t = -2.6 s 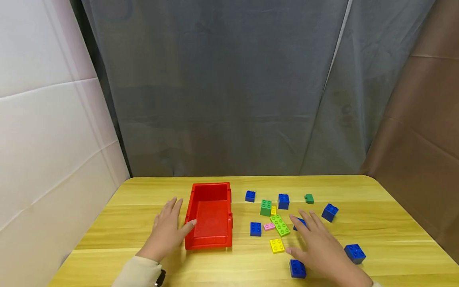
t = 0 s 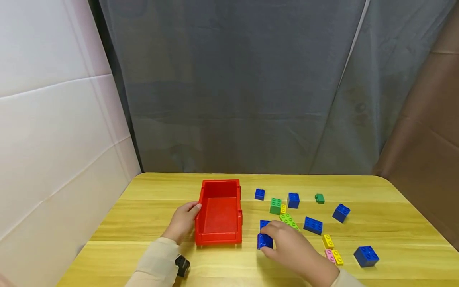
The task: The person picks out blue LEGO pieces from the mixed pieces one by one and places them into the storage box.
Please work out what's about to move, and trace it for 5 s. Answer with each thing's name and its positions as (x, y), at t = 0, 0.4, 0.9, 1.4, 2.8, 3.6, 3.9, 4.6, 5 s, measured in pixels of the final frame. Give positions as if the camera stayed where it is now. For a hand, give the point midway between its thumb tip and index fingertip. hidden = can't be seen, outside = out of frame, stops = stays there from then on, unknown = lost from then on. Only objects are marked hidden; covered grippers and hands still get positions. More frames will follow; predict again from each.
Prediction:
small blue LEGO brick: (265, 241) (247, 234) (229, 229) (216, 225) (206, 224) (204, 226) (205, 228) stops
right hand: (249, 242) (232, 233) (215, 228) (202, 224) (195, 225) (193, 229) stops

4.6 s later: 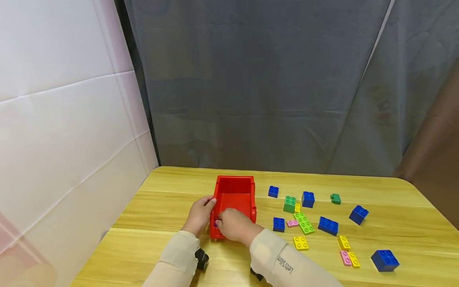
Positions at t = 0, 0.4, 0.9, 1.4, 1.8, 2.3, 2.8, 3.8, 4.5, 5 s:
right hand: (208, 224) (207, 222) (210, 216) (220, 207) (232, 205) (247, 206) (262, 205) (266, 212) (266, 224) (267, 224)

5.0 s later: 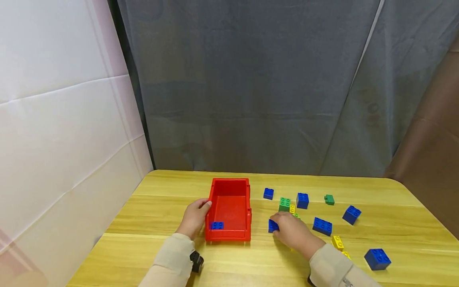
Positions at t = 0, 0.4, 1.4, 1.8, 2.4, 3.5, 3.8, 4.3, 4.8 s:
small blue LEGO brick: (273, 226) (273, 226) (268, 215) (262, 206) (249, 209) (229, 215) (228, 217) (225, 219) (226, 222)
right hand: (262, 226) (262, 226) (257, 213) (252, 206) (238, 208) (219, 216) (217, 217) (216, 221) (217, 223)

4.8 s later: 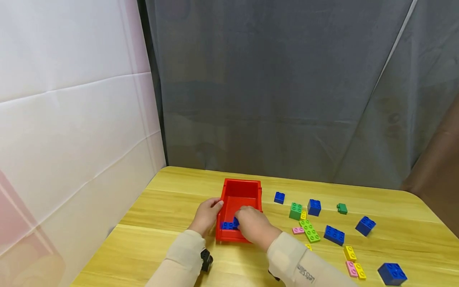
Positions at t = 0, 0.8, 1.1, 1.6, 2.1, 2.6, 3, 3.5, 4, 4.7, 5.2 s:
right hand: (227, 223) (226, 224) (227, 224) (227, 224) (225, 223) (224, 222) (224, 218) (226, 212) (231, 210) (252, 206) (280, 209)

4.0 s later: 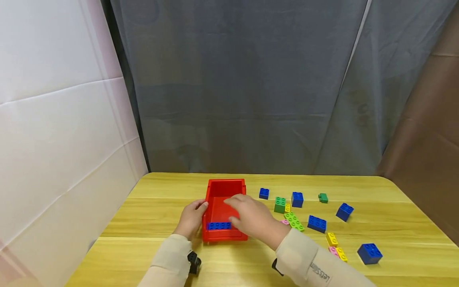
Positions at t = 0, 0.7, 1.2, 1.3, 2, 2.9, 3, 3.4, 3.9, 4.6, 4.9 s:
right hand: (217, 210) (236, 204) (263, 205) (272, 205) (308, 209) (341, 228) (342, 230) (347, 237) (348, 244) (351, 249) (352, 249)

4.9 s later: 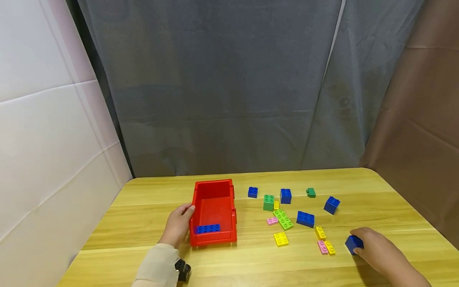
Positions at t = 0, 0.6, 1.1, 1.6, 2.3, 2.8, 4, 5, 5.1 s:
tall blue LEGO brick: (354, 245) (351, 237) (344, 228) (334, 221) (318, 219) (304, 220) (262, 226) (232, 231) (230, 231)
right hand: (340, 242) (335, 233) (331, 225) (322, 219) (306, 215) (292, 215) (253, 220) (223, 226) (221, 226)

